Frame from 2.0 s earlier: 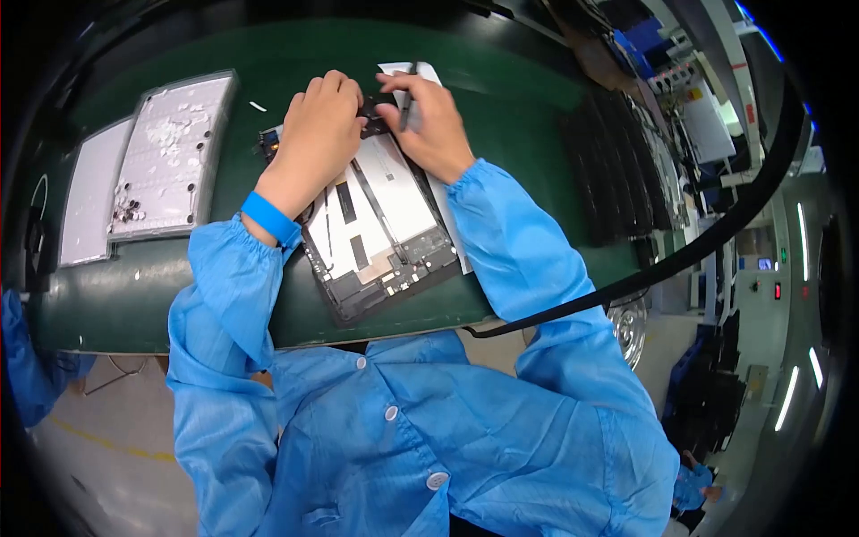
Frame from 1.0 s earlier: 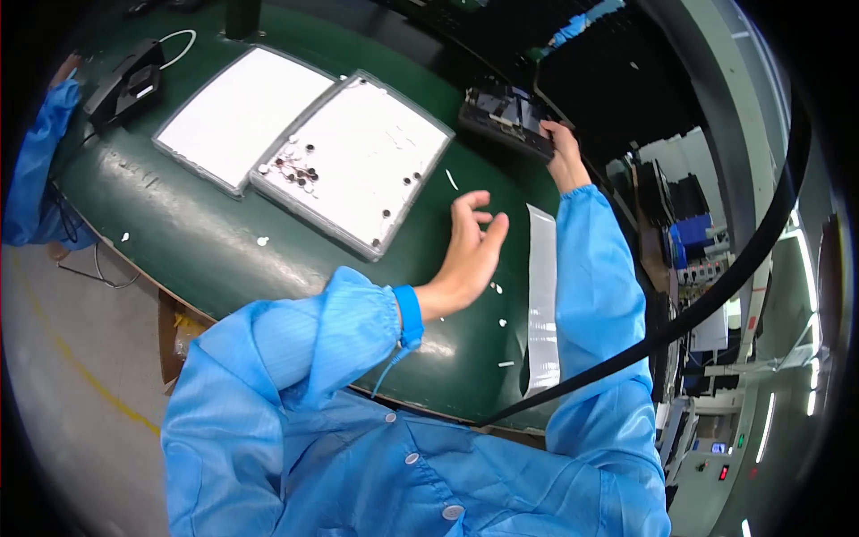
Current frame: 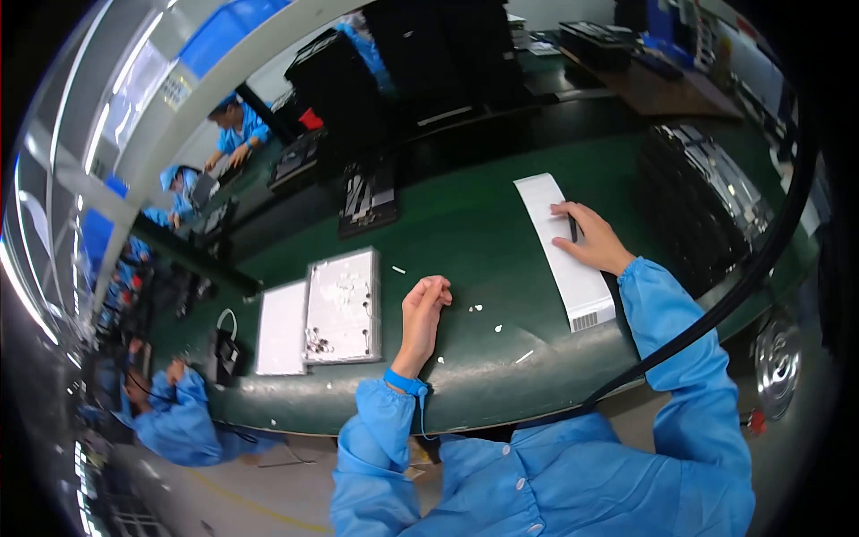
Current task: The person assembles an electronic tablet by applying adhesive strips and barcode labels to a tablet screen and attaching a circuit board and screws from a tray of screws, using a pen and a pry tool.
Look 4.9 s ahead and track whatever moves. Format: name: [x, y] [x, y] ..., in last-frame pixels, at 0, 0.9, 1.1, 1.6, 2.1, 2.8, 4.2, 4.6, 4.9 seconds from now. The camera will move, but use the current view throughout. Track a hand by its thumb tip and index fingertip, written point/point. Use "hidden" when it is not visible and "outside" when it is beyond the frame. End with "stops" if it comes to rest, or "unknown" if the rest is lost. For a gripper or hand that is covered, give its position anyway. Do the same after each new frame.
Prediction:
black tweezers: [572, 224] [600, 237] [599, 230] [582, 205] hidden hidden hidden hidden hidden
stack of tablet assemblies with foam spacers: hidden hidden hidden hidden hidden [351, 61] [359, 74] [462, 225] [497, 333]
open tablet assembly: hidden hidden hidden hidden hidden hidden hidden [434, 153] [486, 299]
left hand: [433, 278]/[445, 288] [459, 324]/[442, 353] [466, 325]/[449, 350] [476, 374]/[451, 392] [496, 364]/[484, 386] [507, 361]/[498, 384] [485, 338]/[482, 368] [417, 287]/[449, 266] [390, 337]/[419, 325]
right hand: [561, 236]/[558, 210] [580, 241]/[577, 229] [588, 236]/[584, 234] [566, 222]/[554, 213] [362, 88]/[322, 72] [355, 72]/[307, 44] [382, 94]/[330, 55] [540, 246]/[543, 179] [588, 337]/[583, 288]

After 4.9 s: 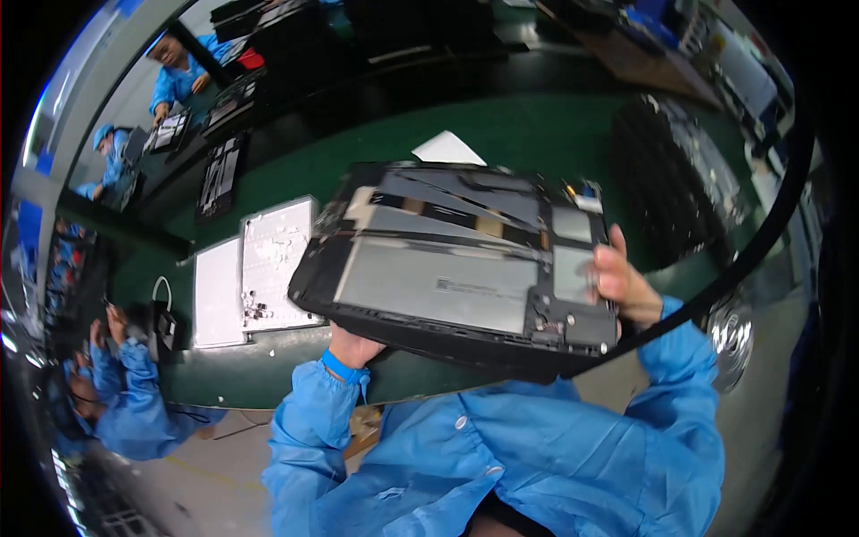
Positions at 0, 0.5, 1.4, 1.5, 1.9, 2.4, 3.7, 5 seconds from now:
black tweezers: hidden [430, 123] [494, 156] [500, 160] [521, 172] [583, 195] [586, 157] [600, 167]
long white sticker backing sheet: [450, 150] [450, 150] [450, 150] [515, 213] [529, 216] stops
stack of tablet assemblies with foam spacers: [456, 289] [388, 257] [401, 268] [410, 261] [446, 269] stops
open tablet assembly: [450, 255] [327, 244] [354, 254] [386, 249] [446, 256] stops
left hand: [336, 292]/[367, 279] [360, 380]/[374, 344] [411, 369]/[413, 339] [416, 367]/[432, 348] [470, 351]/[492, 351] [536, 329]/[559, 301] [393, 402]/[392, 396] [479, 150]/[487, 151]
right hand: [558, 298]/[557, 249] [418, 176]/[402, 123] [412, 156]/[388, 140] [437, 158]/[420, 145] [513, 186]/[499, 170] [570, 194]/[559, 197] [593, 142]/[572, 148] [585, 170]/[577, 175]

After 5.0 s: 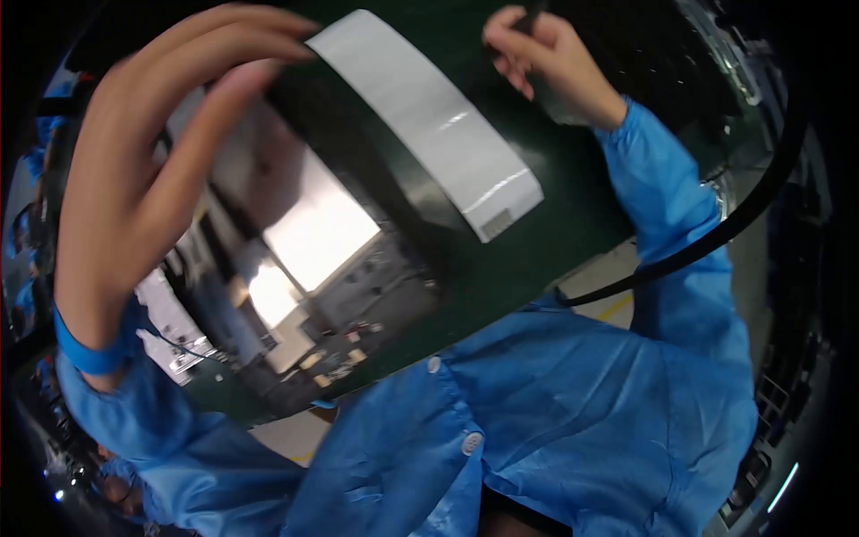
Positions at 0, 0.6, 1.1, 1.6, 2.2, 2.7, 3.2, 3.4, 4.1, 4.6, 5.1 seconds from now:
black tweezers: [523, 27] [525, 167] [404, 82] [260, 26] hidden hidden hidden hidden [134, 278] [139, 275] [129, 252]
small coin motor with wires: hidden hidden hidden hidden hidden hidden [256, 300] [208, 298] [151, 298] [167, 289] [153, 271]
small gray adhesive strip: hidden [489, 225] [339, 1] [247, 111] hidden hidden hidden hidden hidden hidden hidden
left hand: [268, 80]/[299, 67] [408, 242]/[454, 196] [156, 111]/[170, 107] [216, 153]/[219, 131] [201, 179]/[214, 128] [243, 313]/[236, 302] [255, 303]/[244, 299] [207, 302]/[204, 294] [158, 292]/[150, 284] [175, 292]/[164, 289] [160, 281]/[146, 269]
right hand: [498, 35]/[489, 44] [507, 188]/[503, 183] outside [228, 44]/[259, 53] outside/[267, 1] [80, 184]/[89, 168] [78, 318]/[78, 294] [86, 297]/[95, 283] [130, 311]/[152, 289] [140, 305]/[158, 287] [129, 283]/[150, 261]

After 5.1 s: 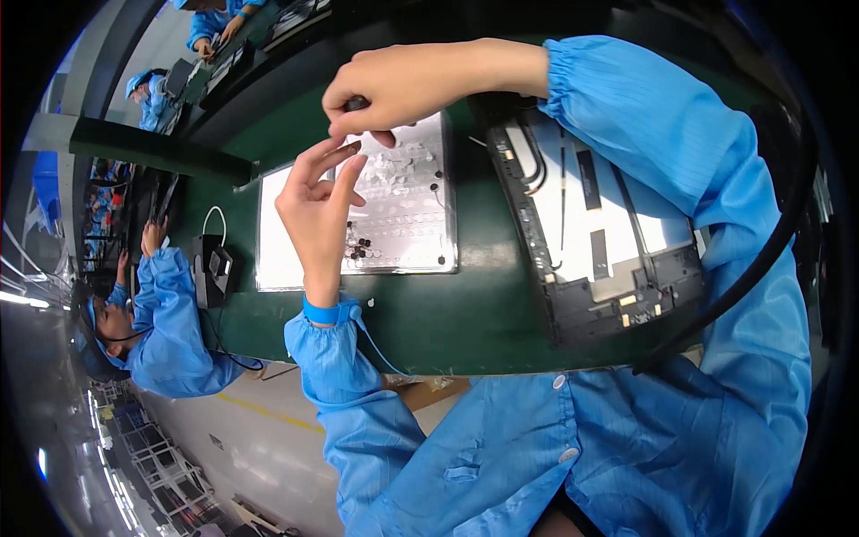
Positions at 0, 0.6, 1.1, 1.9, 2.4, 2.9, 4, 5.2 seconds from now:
black tweezers: [356, 103] [492, 58] [593, 49] [584, 45] [659, 92] hidden [719, 205] hidden
open tablet assembly: [597, 215] [597, 215] [597, 215] [597, 215] [597, 215] [534, 101] hidden [411, 41]
small coin motor with wires: [353, 145] outside [579, 70] [578, 85] [607, 87] hidden hidden hidden
left hand: [355, 157]/[343, 139] [522, 4]/outside [582, 73]/[578, 64] [574, 84]/[569, 74] [579, 81]/[580, 54] [474, 252]/[368, 165] [684, 290]/[667, 268] [509, 123]/[465, 44]
right hand: [335, 129]/[367, 131] outside [576, 69]/[567, 43] [580, 87]/[556, 46] [626, 103]/[640, 69] [598, 44]/[598, 6] [711, 204]/[700, 203] [681, 71]/[653, 70]

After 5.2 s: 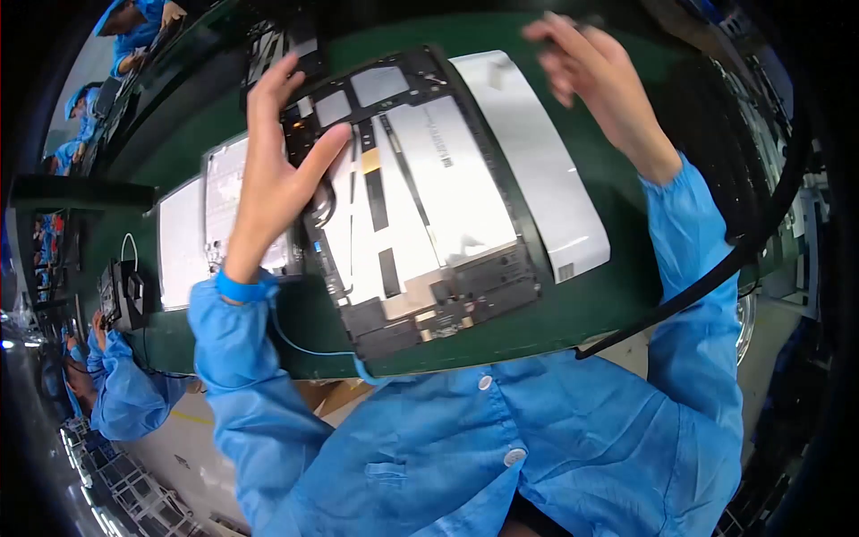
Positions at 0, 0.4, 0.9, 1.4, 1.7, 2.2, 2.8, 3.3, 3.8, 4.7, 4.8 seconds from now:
black tweezers: hidden [358, 49] [357, 30] [630, 170] [626, 244] [651, 156] [454, 27] [463, 24] outside hidden hidden
small coin motor with wires: hidden hidden hidden hidden hidden hidden hidden hidden hidden [226, 202] [207, 202]
small gray adhesive strip: hidden hidden hidden [586, 276] [586, 276] [609, 175] [412, 79] hidden hidden hidden hidden
left hand: [345, 129]/[298, 57] [336, 136]/[311, 93] [313, 139]/[334, 121] [559, 210]/[564, 200] [549, 265]/[554, 249] [553, 245]/[544, 238] [383, 109]/[384, 78] [395, 119]/[420, 96] [232, 228]/[229, 218] [235, 218]/[235, 210] [208, 205]/[216, 201]
right hand: [554, 36]/[525, 41] [338, 32]/[358, 53] [331, 35]/[350, 54] [630, 166]/[612, 172] [612, 252]/[609, 245] [654, 144]/[636, 143] [436, 22]/[444, 41] [435, 36]/[442, 43] outside [159, 142]/[164, 143] [165, 146]/[169, 149]

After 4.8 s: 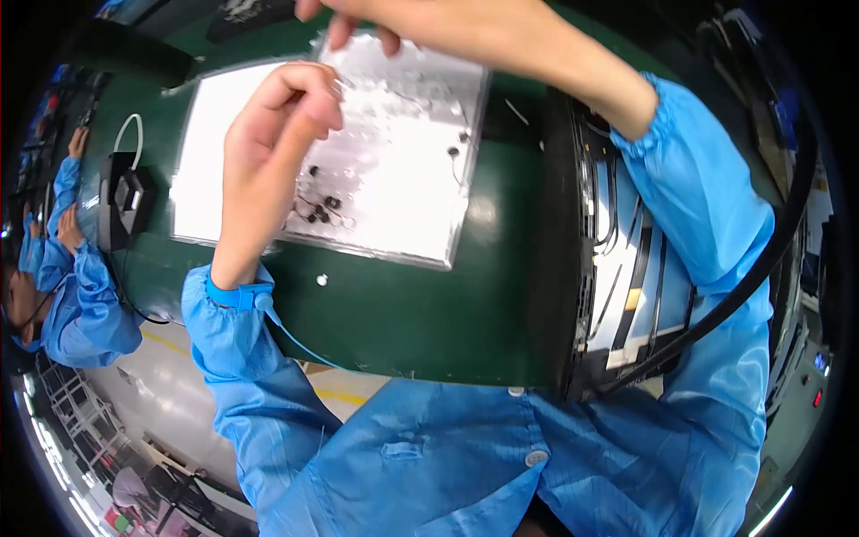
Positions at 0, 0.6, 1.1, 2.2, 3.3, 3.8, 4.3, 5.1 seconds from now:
black tweezers: hidden [358, 44] [300, 30] hidden [687, 103] [685, 106] [676, 104] hidden
open tablet assembly: [640, 252] [640, 252] [640, 252] [640, 252] [640, 252] [640, 252] [640, 252] [668, 117]
small coin motor with wires: [336, 107] [331, 82] [309, 81] [706, 40] [669, 127] [664, 142] [656, 139] hidden
left hand: [342, 113]/[349, 111] [327, 90]/[341, 85] [311, 90]/[329, 84] [657, 17]/[639, 33] [664, 146]/[658, 142] [665, 156]/[665, 151] [662, 146]/[659, 132] [581, 248]/[535, 129]
right hand: outside [325, 71]/[337, 68] [322, 82]/[329, 62] unknown

